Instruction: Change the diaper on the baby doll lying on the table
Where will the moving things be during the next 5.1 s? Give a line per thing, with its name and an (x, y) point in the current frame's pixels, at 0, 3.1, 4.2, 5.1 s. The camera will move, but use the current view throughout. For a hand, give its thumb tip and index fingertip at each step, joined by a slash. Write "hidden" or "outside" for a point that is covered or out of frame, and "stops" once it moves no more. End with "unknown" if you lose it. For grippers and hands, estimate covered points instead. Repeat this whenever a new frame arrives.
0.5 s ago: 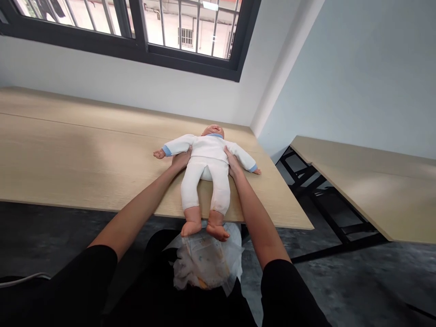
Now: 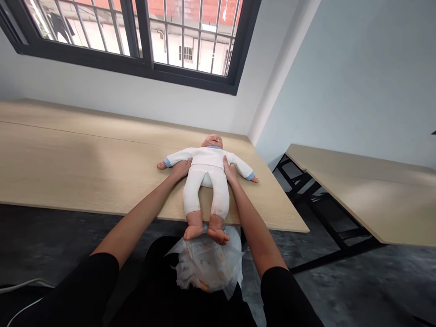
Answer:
left hand: (193, 161)/(191, 167) (192, 198)/(186, 156) (179, 231)/(176, 220) (200, 252)/(203, 240)
right hand: (225, 156)/(221, 163) (227, 158)/(225, 168) (222, 244)/(218, 242) (215, 242)/(211, 237)

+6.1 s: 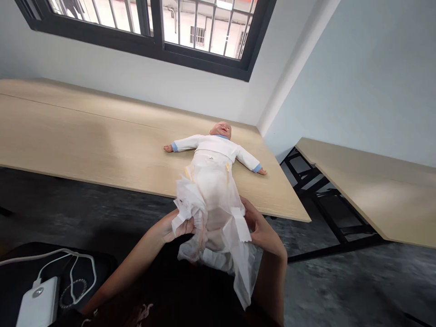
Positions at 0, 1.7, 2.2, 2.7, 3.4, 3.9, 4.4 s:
white disposable diaper: (215, 216) hidden (212, 217) (217, 217) (220, 214) (223, 214) (236, 216)
right hand: (233, 236)/(228, 196) (268, 202)/(254, 216) (234, 207)/(226, 197) (227, 205)/(228, 198) (233, 194)/(233, 191) (237, 194)/(232, 190) (254, 194)/(244, 190)

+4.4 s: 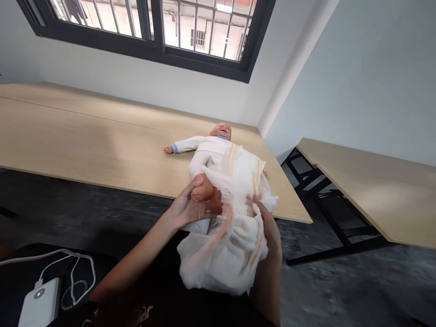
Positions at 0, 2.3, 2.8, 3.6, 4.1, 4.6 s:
white disposable diaper: (235, 216) hidden (212, 184) (212, 184) (212, 184) (207, 185)
left hand: (205, 178)/(205, 195) (210, 182)/(225, 190) (213, 183)/(225, 190) (195, 181)/(201, 182) (190, 177)/(189, 170) (197, 172)/(195, 167)

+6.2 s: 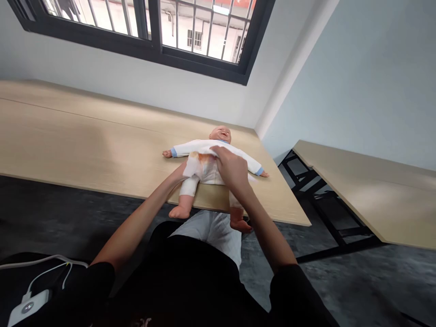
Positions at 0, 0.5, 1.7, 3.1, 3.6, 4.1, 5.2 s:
white disposable diaper: (208, 169) (216, 167) (218, 157) (216, 169) stops
right hand: (217, 157)/(210, 152) (217, 146)/(223, 154) (242, 146)/(238, 151) (238, 168)/(242, 168) (244, 162)/(242, 163) (239, 170)/(239, 164) (244, 164)/(246, 163)

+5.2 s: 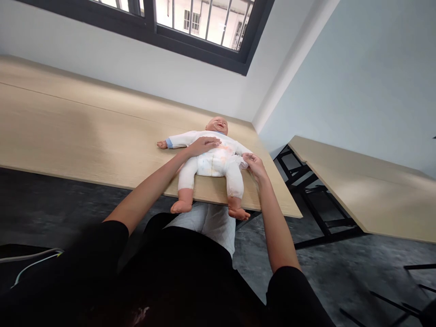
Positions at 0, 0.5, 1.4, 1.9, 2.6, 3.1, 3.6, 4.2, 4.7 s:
right hand: (242, 157)/(243, 157) (242, 157)/(243, 157) (247, 155)/(249, 155) (250, 153)/(254, 156) (249, 154)/(251, 156) stops

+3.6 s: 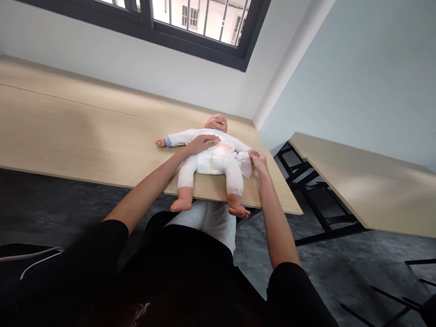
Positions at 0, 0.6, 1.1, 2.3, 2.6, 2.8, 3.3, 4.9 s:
left hand: (221, 142)/(222, 143) (221, 142)/(222, 143) (220, 142)/(222, 143) (221, 148)/(221, 146) (221, 146)/(221, 140) (204, 137)/(204, 138) (193, 155)/(188, 153) (197, 149)/(194, 151)
right hand: (247, 151)/(250, 153) (247, 151)/(250, 153) (247, 151)/(250, 152) (220, 139)/(220, 140) (219, 141)/(218, 143) (226, 136)/(223, 138) (236, 137)/(233, 141) (233, 139)/(231, 143)

